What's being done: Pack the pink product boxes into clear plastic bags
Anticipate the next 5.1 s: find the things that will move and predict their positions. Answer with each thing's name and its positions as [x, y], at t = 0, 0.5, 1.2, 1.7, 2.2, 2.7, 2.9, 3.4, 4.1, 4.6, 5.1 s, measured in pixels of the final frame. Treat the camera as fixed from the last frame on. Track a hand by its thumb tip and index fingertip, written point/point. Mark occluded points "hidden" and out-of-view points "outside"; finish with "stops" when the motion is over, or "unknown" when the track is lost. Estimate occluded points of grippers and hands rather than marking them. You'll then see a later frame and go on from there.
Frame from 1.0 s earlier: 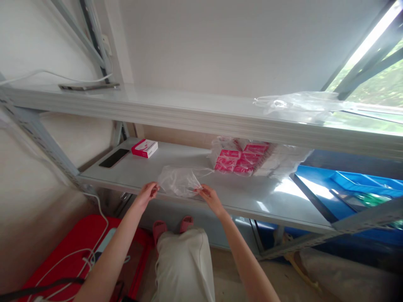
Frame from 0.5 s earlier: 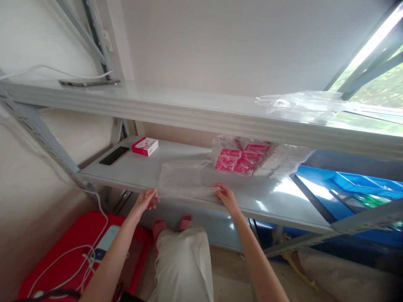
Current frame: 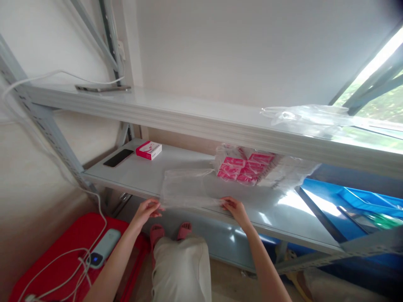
empty clear plastic bag: [188, 190] [185, 189] [142, 179] [140, 178] [145, 177] [141, 177] [139, 180] [137, 179] [135, 175] stops
clear plastic bag with handles: [230, 158] [230, 158] [230, 158] [230, 158] [230, 158] [230, 158] [230, 158] [230, 158] [227, 161] [218, 172] [209, 183]
pink and white product box: [232, 162] [232, 162] [232, 162] [232, 162] [232, 162] [232, 162] [232, 162] [232, 162] [227, 164] [219, 173] [210, 184]
left hand: [162, 203]/[159, 204] [159, 196]/[158, 196] [113, 180]/[114, 176] [114, 172]/[121, 166] [144, 168]/[140, 160] [123, 163]/[125, 158] [129, 169]/[127, 163] [138, 163]/[136, 158] [144, 156]/[146, 153] [159, 168]/[163, 167] [167, 167]/[172, 168]
right hand: [222, 202]/[221, 201] [216, 207]/[214, 207] [168, 191]/[169, 193] [158, 192]/[159, 186] [170, 167]/[165, 166] [170, 169]/[166, 167] [169, 169]/[167, 169] [170, 170]/[168, 170] [226, 143]/[224, 139] unknown

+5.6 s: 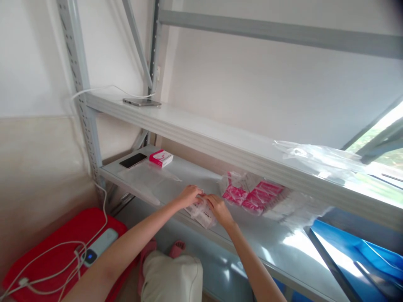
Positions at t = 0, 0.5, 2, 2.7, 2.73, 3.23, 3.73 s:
clear plastic bag with handles: [203, 212] [203, 203] [202, 210] [200, 207] [200, 207] [207, 212] [211, 209]
pink and white product box: [202, 215] [203, 208] [202, 208] [199, 203] [199, 203] [211, 200] [182, 182]
left hand: [201, 198]/[203, 198] [182, 183]/[181, 184] [192, 191]/[191, 191] [192, 207]/[195, 197] [193, 207]/[195, 196] [192, 196]/[197, 194] [182, 184]/[172, 177]
right hand: [209, 201]/[200, 199] [235, 206]/[232, 204] unknown

